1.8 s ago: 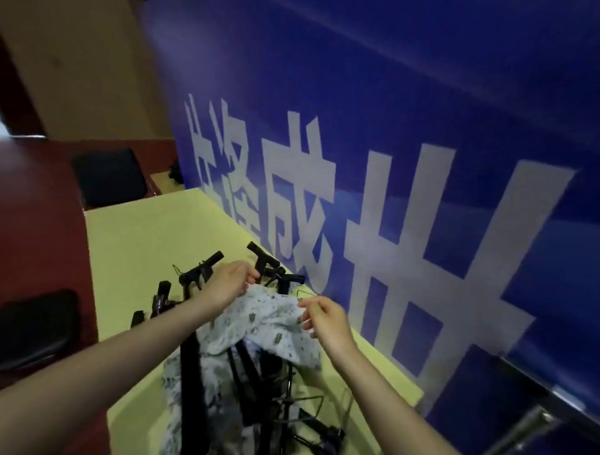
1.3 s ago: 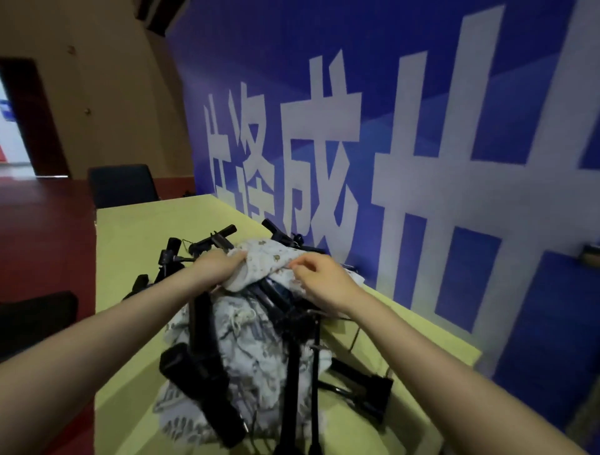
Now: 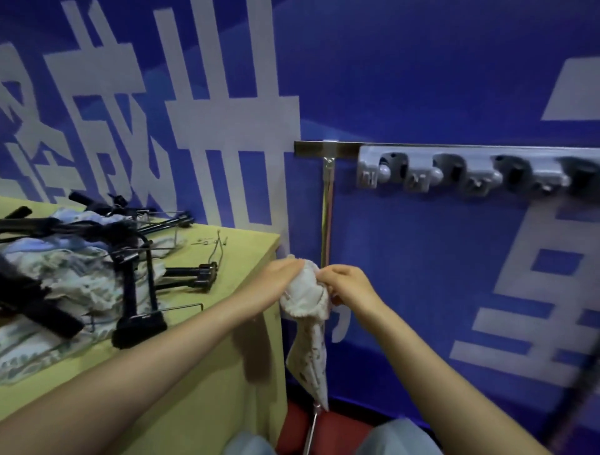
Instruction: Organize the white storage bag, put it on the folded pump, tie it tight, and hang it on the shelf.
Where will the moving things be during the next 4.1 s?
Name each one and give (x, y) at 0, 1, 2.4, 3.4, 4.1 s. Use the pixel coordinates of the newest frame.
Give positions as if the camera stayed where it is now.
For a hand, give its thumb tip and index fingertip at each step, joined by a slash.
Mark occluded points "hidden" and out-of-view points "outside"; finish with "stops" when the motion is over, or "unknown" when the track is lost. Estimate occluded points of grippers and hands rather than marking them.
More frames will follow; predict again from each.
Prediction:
white patterned drawstring bag: (307, 324) (293, 303) (254, 295) (252, 303) (268, 338)
left hand: (302, 258)/(315, 267) (289, 283)/(299, 293) (221, 256)/(241, 259) (239, 246)/(259, 259) (283, 272)/(289, 289)
right hand: (317, 275)/(314, 284) (312, 263)/(296, 264) (248, 231)/(244, 233) (250, 229)/(249, 236) (288, 309)/(279, 320)

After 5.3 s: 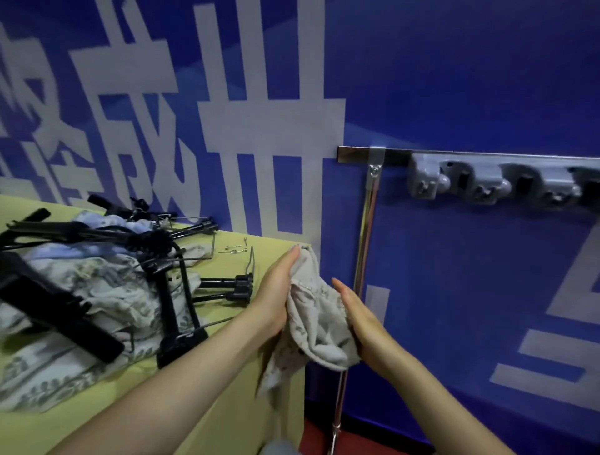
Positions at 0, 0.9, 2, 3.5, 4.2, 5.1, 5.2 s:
white patterned drawstring bag: (309, 324) (280, 223) (291, 247) stops
black hand pump with hose: (89, 235) (89, 235) (81, 239) (250, 145) (271, 226) (259, 251) (267, 256)
left hand: (301, 243)/(313, 256) (210, 225)/(224, 223) (25, 228)/(34, 243) (234, 92)/(249, 111) (273, 199)/(280, 208) (267, 231)/(276, 242) (277, 237)/(284, 246)
right hand: (337, 284)/(325, 277) (254, 169)/(242, 171) (93, 271)/(114, 265) (337, 237)/(331, 239) (380, 332)/(380, 339) (360, 362)/(339, 374) (367, 365)/(348, 378)

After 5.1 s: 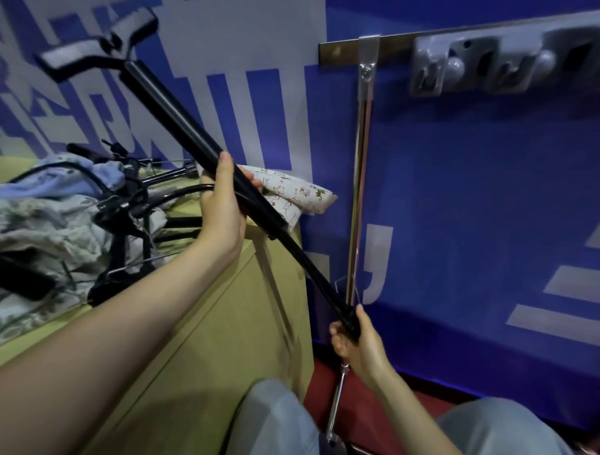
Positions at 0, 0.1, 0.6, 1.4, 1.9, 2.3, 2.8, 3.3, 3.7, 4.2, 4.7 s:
black hand pump with hose: (246, 192) (255, 198) (277, 203) (275, 211) (282, 204) (297, 209) (304, 213) (308, 226) (318, 247) (339, 284) (340, 311)
left hand: (228, 155)/(241, 168) (242, 163)/(254, 175) (269, 177)/(277, 183) (269, 184)/(276, 193) (297, 198)/(310, 210) (328, 221)/(337, 237) (326, 218)/(334, 235) (317, 214)/(325, 228) (286, 192)/(298, 200) (323, 218)/(328, 226) (330, 231)/(337, 249)
right hand: (355, 305)/(332, 316) (363, 308)/(342, 320) (395, 310)/(375, 324) (410, 307)/(393, 312) (400, 295)/(367, 310) (376, 292)/(339, 309) (353, 283)/(346, 271) (351, 304)/(324, 290) (353, 308)/(346, 303) (372, 314)/(363, 302) (348, 314)/(327, 307)

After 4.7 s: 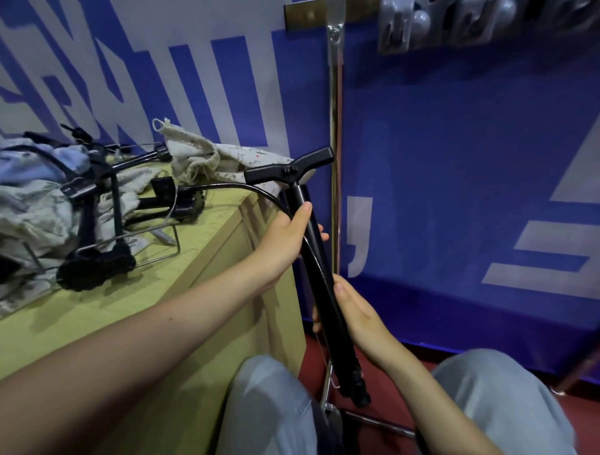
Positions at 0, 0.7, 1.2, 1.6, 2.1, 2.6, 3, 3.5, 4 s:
black hand pump with hose: (323, 277) (330, 268) (333, 273) (321, 283) (328, 287) (323, 286) (322, 287) (327, 289) (315, 243)
left hand: (308, 199)/(317, 217) (294, 190)/(297, 224) (307, 193)/(314, 191) (256, 161)/(269, 176) (262, 170)/(274, 192) (255, 166)/(261, 200) (273, 178)/(275, 197) (285, 197)/(286, 207) (276, 158)/(294, 167)
right hand: (331, 279)/(311, 276) (341, 278)/(327, 275) (337, 283)/(325, 279) (333, 292)/(313, 286) (331, 299)/(323, 305) (331, 302)/(319, 299) (329, 306)/(317, 296) (339, 297)/(320, 296) (326, 252)/(304, 247)

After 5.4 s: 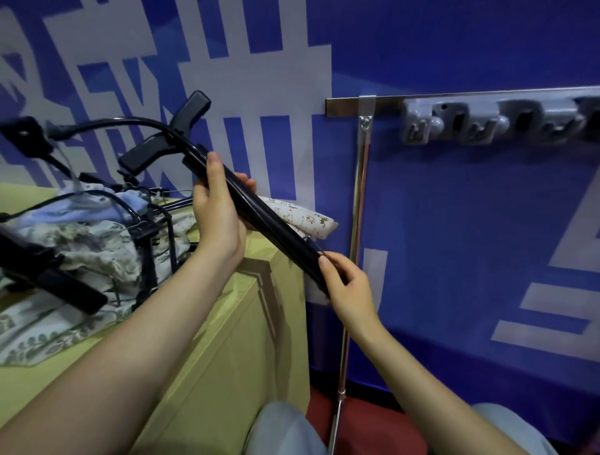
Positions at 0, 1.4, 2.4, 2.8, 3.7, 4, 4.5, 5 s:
white patterned drawstring bag: (291, 218) (269, 178) (324, 298) (329, 315) (353, 294) (333, 317) (330, 306) (321, 323)
black hand pump with hose: (262, 218) (134, 150) (220, 170) (253, 177) (357, 166) (354, 215) (356, 230) (336, 255)
left hand: (217, 155)/(230, 167) (147, 135)/(160, 162) (255, 168)/(246, 173) (257, 180)/(280, 193) (324, 246)/(334, 255) (308, 256)/(318, 259) (303, 221)/(311, 220) (310, 232)/(323, 227)
right hand: (321, 256)/(314, 250) (274, 100)/(268, 114) (305, 187)/(318, 219) (289, 201)/(271, 194) (341, 181)/(335, 182) (333, 215)/(334, 211) (332, 225)/(335, 213) (323, 245)/(314, 229)

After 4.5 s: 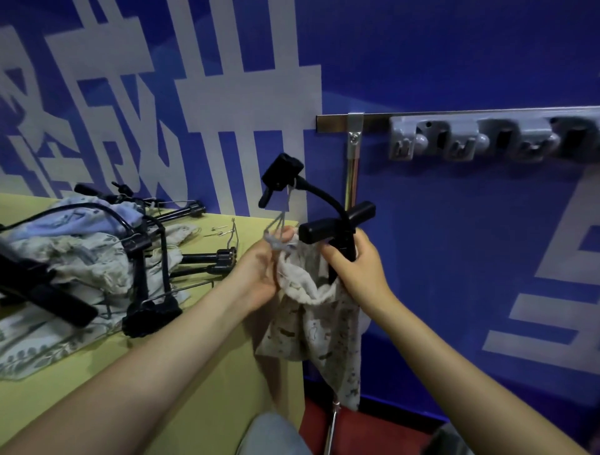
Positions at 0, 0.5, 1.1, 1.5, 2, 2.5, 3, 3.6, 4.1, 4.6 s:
white patterned drawstring bag: (317, 319) (309, 336) (327, 324) (329, 319) (337, 317) (332, 314) (335, 319) (320, 349) (322, 359) (317, 343)
black hand pump with hose: (344, 244) (325, 268) (347, 265) (360, 260) (361, 263) (361, 265) (359, 266) (331, 281) (330, 286) (318, 288)
left hand: (293, 235)/(300, 234) (300, 246)/(313, 241) (302, 252)/(301, 228) (291, 241)/(283, 261) (309, 232)/(316, 238) (294, 217)/(316, 226) (319, 234)/(326, 229) (311, 237)/(322, 232) (319, 237)/(328, 247) (297, 232)/(308, 241)
right hand: (321, 239)/(324, 227) (311, 259)/(304, 242) (340, 231)/(340, 238) (353, 222)/(354, 233) (350, 230)/(354, 238) (354, 231)/(355, 240) (352, 232)/(350, 238) (348, 242)/(320, 249) (342, 244)/(320, 249) (336, 277)/(332, 274)

